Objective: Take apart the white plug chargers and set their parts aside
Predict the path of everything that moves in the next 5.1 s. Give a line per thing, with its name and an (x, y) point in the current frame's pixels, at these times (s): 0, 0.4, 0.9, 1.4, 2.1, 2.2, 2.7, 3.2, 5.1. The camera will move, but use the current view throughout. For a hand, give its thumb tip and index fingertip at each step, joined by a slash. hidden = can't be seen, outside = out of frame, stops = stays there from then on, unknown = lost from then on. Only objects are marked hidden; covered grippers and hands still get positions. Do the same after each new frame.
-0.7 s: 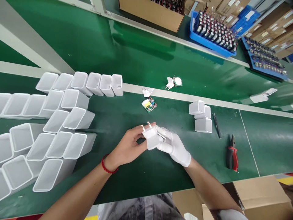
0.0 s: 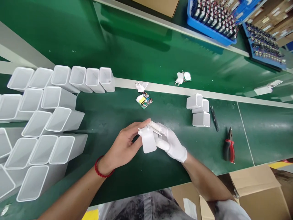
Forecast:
white charger shell: (152, 137) (152, 139) (162, 116) (179, 62) (252, 89) stops
circuit board with white plug cap: (148, 138) (148, 142) (165, 109) (186, 54) (258, 80) stops
white charger shell: (201, 120) (201, 120) (201, 120) (201, 120) (201, 120) (201, 120) (201, 120) (201, 116) (152, 135)
circuit board with white plug cap: (185, 77) (185, 77) (185, 77) (202, 80) (214, 83) (224, 81) (252, 116) (245, 116) (168, 137)
left hand: (152, 136)/(158, 122) (152, 137)/(160, 125) (156, 135)/(153, 115) (144, 126)/(147, 119) (149, 128)/(154, 121) (154, 132)/(159, 124) (209, 139)/(215, 130) (207, 127)/(211, 123) (166, 145)/(165, 124)
right hand: (158, 142)/(150, 124) (161, 138)/(153, 124) (171, 120)/(168, 108) (194, 74)/(197, 70) (222, 88)/(225, 81) (227, 86)/(231, 83) (258, 110)/(250, 98) (260, 117)/(253, 103) (177, 151)/(199, 109)

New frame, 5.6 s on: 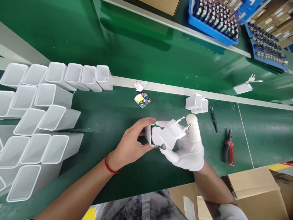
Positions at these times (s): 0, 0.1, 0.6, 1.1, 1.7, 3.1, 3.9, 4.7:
white charger shell: (151, 135) (151, 135) (150, 135) (149, 131) (149, 131) (153, 130) (164, 131) (157, 130)
circuit board with white plug cap: (162, 135) (161, 135) (160, 134) (153, 128) (151, 126) (155, 126) (168, 127) (156, 129)
left hand: (166, 145)/(163, 125) (165, 144)/(163, 125) (163, 142)/(163, 125) (159, 139)/(157, 123) (157, 131)/(160, 118) (157, 129)/(159, 117) (145, 125)/(146, 139) (161, 141)/(161, 121)
right hand: (170, 150)/(200, 115) (170, 150)/(197, 115) (169, 146)/(185, 117) (158, 143)/(152, 120) (157, 139)/(151, 119) (159, 137)/(158, 125) (180, 140)/(179, 128) (170, 130)/(168, 121)

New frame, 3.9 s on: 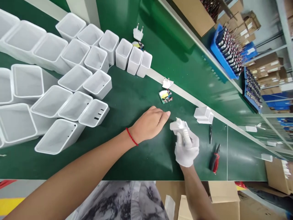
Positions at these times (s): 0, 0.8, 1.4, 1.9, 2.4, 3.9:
white charger shell: (177, 128) (167, 126) (177, 118) (190, 81) (237, 107) (237, 107)
circuit board with white plug cap: (181, 125) (165, 125) (178, 116) (193, 79) hidden (240, 105)
white charger shell: (145, 64) (145, 64) (145, 64) (145, 64) (145, 64) (167, 133)
circuit board with white plug cap: (138, 42) (138, 42) (138, 42) (138, 42) (195, 69) (192, 131)
left hand: (176, 116)/(169, 128) (177, 135)/(180, 118) (178, 128)/(178, 113) (169, 119)/(171, 112) (162, 86)/(165, 71) (177, 142)/(182, 128)
right hand: (191, 139)/(194, 128) (188, 127)/(187, 120) (195, 117)/(197, 104) (201, 71)/(212, 65) (191, 78)/(195, 72) (189, 146)/(210, 126)

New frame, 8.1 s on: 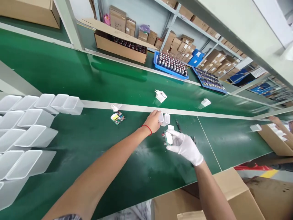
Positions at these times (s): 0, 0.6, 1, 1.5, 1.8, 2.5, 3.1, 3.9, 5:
white charger shell: (161, 118) (133, 156) (133, 152) (129, 151) (129, 151) (129, 151) (128, 151) (129, 150) (132, 147)
circuit board with white plug cap: (168, 137) (143, 149) (134, 154) (126, 149) (127, 148) (128, 148) (128, 148) (124, 144) (134, 142)
left hand: (167, 125)/(170, 115) (138, 169)/(139, 142) (142, 163)/(145, 143) (135, 158)/(139, 141) (135, 157)/(139, 140) (134, 157)/(140, 141) (135, 158)/(140, 141) (140, 160)/(139, 142) (120, 146)/(127, 134)
right hand: (174, 149)/(173, 133) (153, 157)/(153, 138) (146, 164)/(148, 145) (135, 157)/(139, 144) (133, 157)/(140, 145) (136, 156)/(140, 146) (135, 156)/(141, 147) (138, 161)/(137, 143) (139, 156)/(140, 143)

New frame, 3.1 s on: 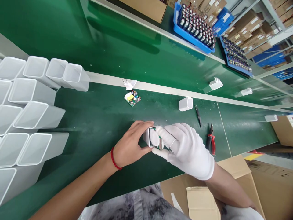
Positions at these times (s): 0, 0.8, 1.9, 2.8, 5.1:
white charger shell: (150, 137) (150, 136) (165, 128) (169, 74) (169, 74)
circuit board with white plug cap: (157, 138) (155, 133) (171, 123) (168, 65) (168, 65)
left hand: (156, 144)/(163, 127) (161, 146)/(160, 127) (140, 131)/(147, 118) (144, 125)/(147, 118) (143, 126)/(148, 120)
right hand: (162, 145)/(167, 135) (165, 151)/(166, 132) (159, 142)/(162, 129) (178, 129)/(185, 117) unknown

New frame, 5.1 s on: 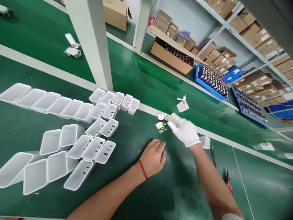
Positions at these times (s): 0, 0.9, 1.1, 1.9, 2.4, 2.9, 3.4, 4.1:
white charger shell: (134, 106) (161, 130) (170, 153) (169, 161) (172, 162) (172, 159) (173, 157) (174, 156)
circuit board with white plug cap: (161, 125) (200, 152) (200, 159) (180, 161) (178, 157) (173, 151) (177, 150) (179, 153)
left hand: (171, 152)/(176, 148) (172, 142)/(169, 141) (181, 167)/(182, 158) (179, 169)/(182, 157) (178, 169)/(182, 156) (175, 164)/(182, 156) (174, 165)/(184, 148) (165, 151)/(169, 139)

